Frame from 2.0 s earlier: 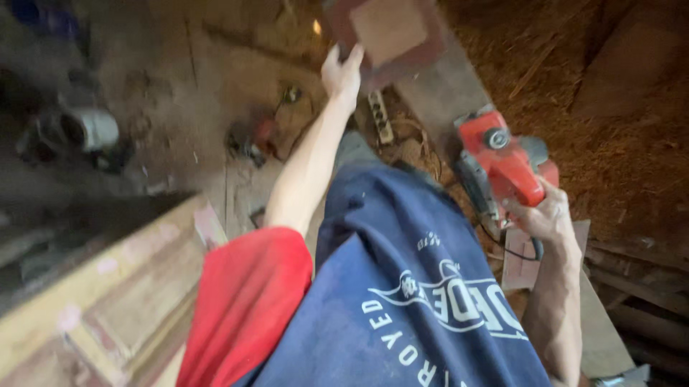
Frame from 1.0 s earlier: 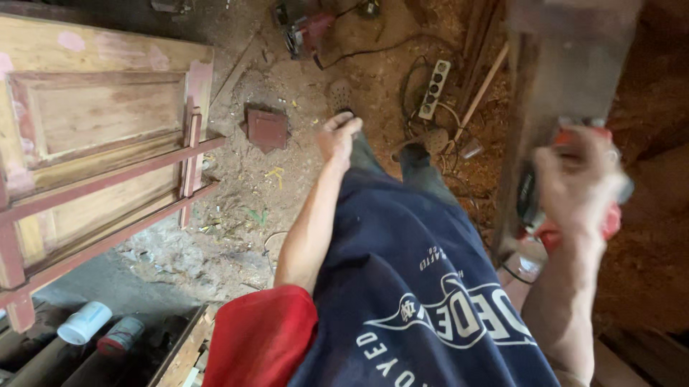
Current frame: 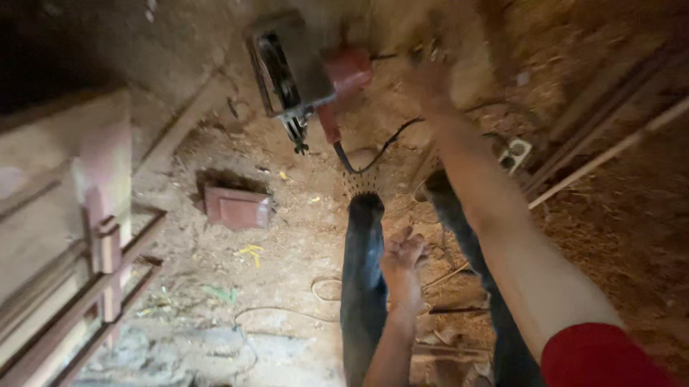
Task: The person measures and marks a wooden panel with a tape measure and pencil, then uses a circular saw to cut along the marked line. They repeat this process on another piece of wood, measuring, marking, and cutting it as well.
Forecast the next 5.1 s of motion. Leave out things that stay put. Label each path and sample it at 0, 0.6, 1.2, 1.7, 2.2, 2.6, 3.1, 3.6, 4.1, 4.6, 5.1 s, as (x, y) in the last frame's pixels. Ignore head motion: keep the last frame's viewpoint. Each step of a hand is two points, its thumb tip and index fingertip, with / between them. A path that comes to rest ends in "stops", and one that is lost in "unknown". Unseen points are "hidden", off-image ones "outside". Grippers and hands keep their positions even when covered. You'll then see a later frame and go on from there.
black and yellow tape measure: (432, 51) (432, 51) (432, 51) (451, 67) (483, 371) hidden hidden hidden hidden hidden hidden
black marking pencil: (383, 56) (383, 56) (399, 76) hidden hidden hidden hidden hidden hidden hidden hidden
left hand: (417, 241)/(412, 232) (448, 223)/(441, 216) (449, 204)/(441, 197) (434, 215)/(433, 206) (442, 342)/(456, 332) unknown
right hand: (407, 78)/(416, 63) (407, 86)/(408, 64) (383, 92)/(392, 85) (435, 77)/(466, 52) outside unknown

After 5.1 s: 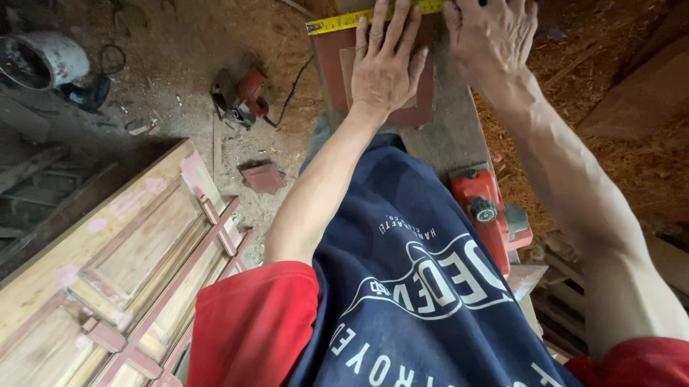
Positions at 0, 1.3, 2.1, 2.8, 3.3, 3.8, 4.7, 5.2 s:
square wooden panel with dark red border and tan centre: (377, 73) (377, 73) (377, 73) (377, 73) (377, 73) (377, 73) (374, 27) outside
black and yellow tape measure: hidden outside outside outside outside outside (514, 55) (502, 57)
black marking pencil: hidden outside (480, 39) (477, 40) (477, 41) (506, 18) (525, 63) (507, 68)
left hand: (423, 47)/(416, 7) (422, 46)/(415, 2) (425, 48)/(417, 2) (425, 48)/(418, 3) (425, 47)/(417, 3) (423, 46)/(415, 1) (327, 60)/(324, 48) (311, 50)/(342, 42)

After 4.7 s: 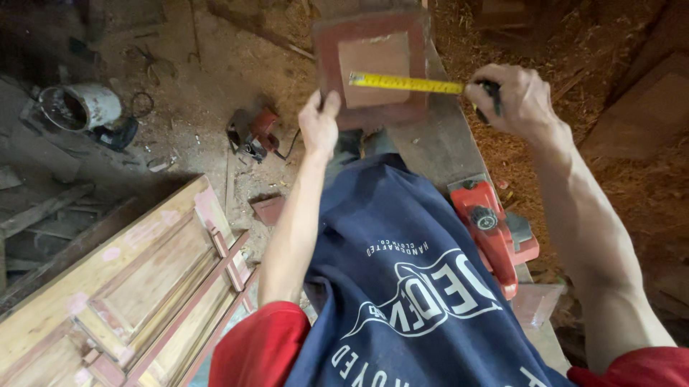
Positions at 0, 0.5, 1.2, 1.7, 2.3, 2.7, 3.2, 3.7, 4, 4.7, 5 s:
square wooden panel with dark red border and tan centre: (374, 70) (400, 42) (395, 59) stops
black and yellow tape measure: (484, 91) (477, 94) (469, 87) (469, 80) (480, 71) (480, 71) (480, 71) (480, 71) (480, 71) (506, 68) (478, 53)
black marking pencil: (495, 99) (481, 103) (476, 99) (475, 93) (484, 107) (484, 110) (484, 109) (481, 113) (484, 109) (522, 71) (485, 41)
left hand: (334, 94)/(333, 86) (321, 86)/(348, 83) (356, 103)/(337, 90) (435, 84)/(434, 73) (433, 81)/(427, 80) (434, 85)/(429, 81) (434, 83)/(429, 81) (436, 82)/(428, 83) (436, 82)/(430, 82) (408, 54)/(396, 40) (405, 80)/(404, 63)
right hand: (474, 88)/(478, 83) (461, 94)/(468, 87) (466, 89)/(471, 82) (465, 82)/(469, 76) (463, 95)/(462, 88) (459, 96)/(463, 94) (458, 95)/(461, 93) (458, 95)/(462, 93) (462, 93)/(467, 91) (501, 60)/(503, 57) (456, 42)/(463, 32)

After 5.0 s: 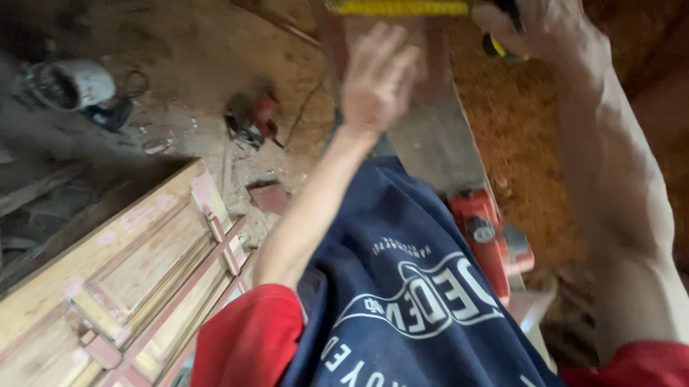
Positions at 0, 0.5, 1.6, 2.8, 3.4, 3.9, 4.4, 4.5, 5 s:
black and yellow tape measure: (504, 30) (479, 28) (464, 39) (464, 39) (464, 39) (483, 80) (498, 113) (484, 151) (357, 192)
black marking pencil: (514, 14) (476, 15) (500, 73) (485, 63) (513, 54) hidden hidden hidden hidden
left hand: (415, 64)/(414, 44) (428, 68)/(410, 22) (425, 73)/(421, 26) (428, 82)/(424, 28) (425, 74)/(422, 25) (434, 78)/(429, 38) (409, 122)/(405, 97) (371, 139)/(368, 126) (313, 166)/(305, 157)
right hand: (478, 15)/(487, 3) (463, 21)/(471, 8) (477, 45)/(470, 34) (469, 46)/(470, 45) (487, 34)/(487, 30) unknown

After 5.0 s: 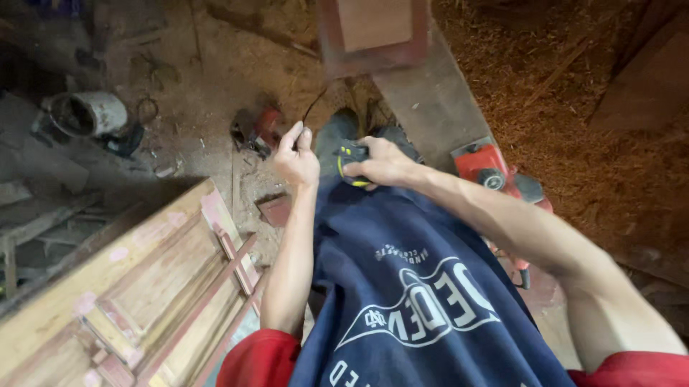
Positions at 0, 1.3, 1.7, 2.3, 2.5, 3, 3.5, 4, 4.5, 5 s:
square wooden panel with dark red border and tan centre: (375, 18) (375, 18) (375, 18) (375, 18) (375, 18) (430, 48) (445, 33) (433, 35) (424, 25) (424, 25)
black and yellow tape measure: (354, 164) (305, 117) (305, 117) (305, 117) hidden hidden hidden hidden hidden hidden
red and grey circular saw: (257, 130) (257, 130) (187, 148) (291, 153) (374, 168) (525, 108) (567, 67) (596, 38) (606, 25) (617, 16)
left hand: (305, 127)/(297, 120) (276, 178)/(281, 178) (280, 189)/(280, 184) (250, 183)/(250, 180) (281, 127)/(278, 123) (377, 79)/(366, 72) (387, 74)/(390, 41) (384, 80)/(391, 45) stops
right hand: (346, 167)/(357, 148) (245, 176)/(240, 172) (232, 162)/(233, 159) (312, 181)/(304, 161) (351, 198)/(351, 174) (415, 161)/(429, 138) (427, 132)/(436, 112) (420, 106)/(430, 99) (424, 95)/(434, 88) (425, 94)/(433, 89)

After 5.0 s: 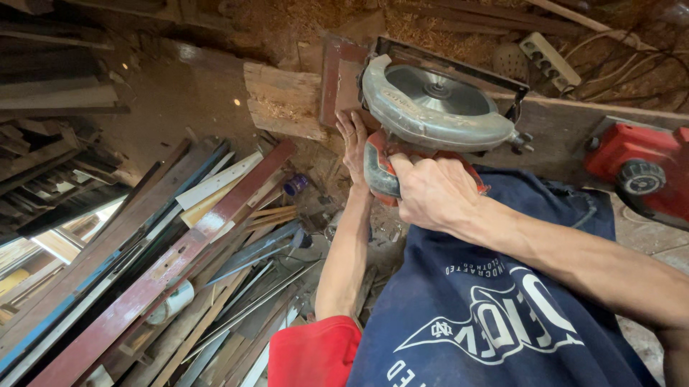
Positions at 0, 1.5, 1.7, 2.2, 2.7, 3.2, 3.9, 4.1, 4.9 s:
red and grey circular saw: (434, 115) (413, 104) (412, 102) (410, 98) (408, 94) (409, 82) (404, 86) (400, 87) (396, 78)
left hand: (384, 137)/(353, 111) (384, 134)/(367, 110) (357, 132)/(370, 110) (361, 145)/(376, 122) (373, 151)/(388, 130) (380, 148)/(390, 136) (386, 149)/(397, 136) (389, 151)/(400, 138) (411, 151)/(419, 135)
right hand: (398, 190)/(404, 170) (384, 183)/(383, 158) (372, 180)/(382, 154) (380, 174)/(382, 151) (380, 171)/(378, 146) (379, 158)/(381, 135) (371, 160)/(376, 139) (365, 162)/(372, 140) (374, 165)/(376, 135)

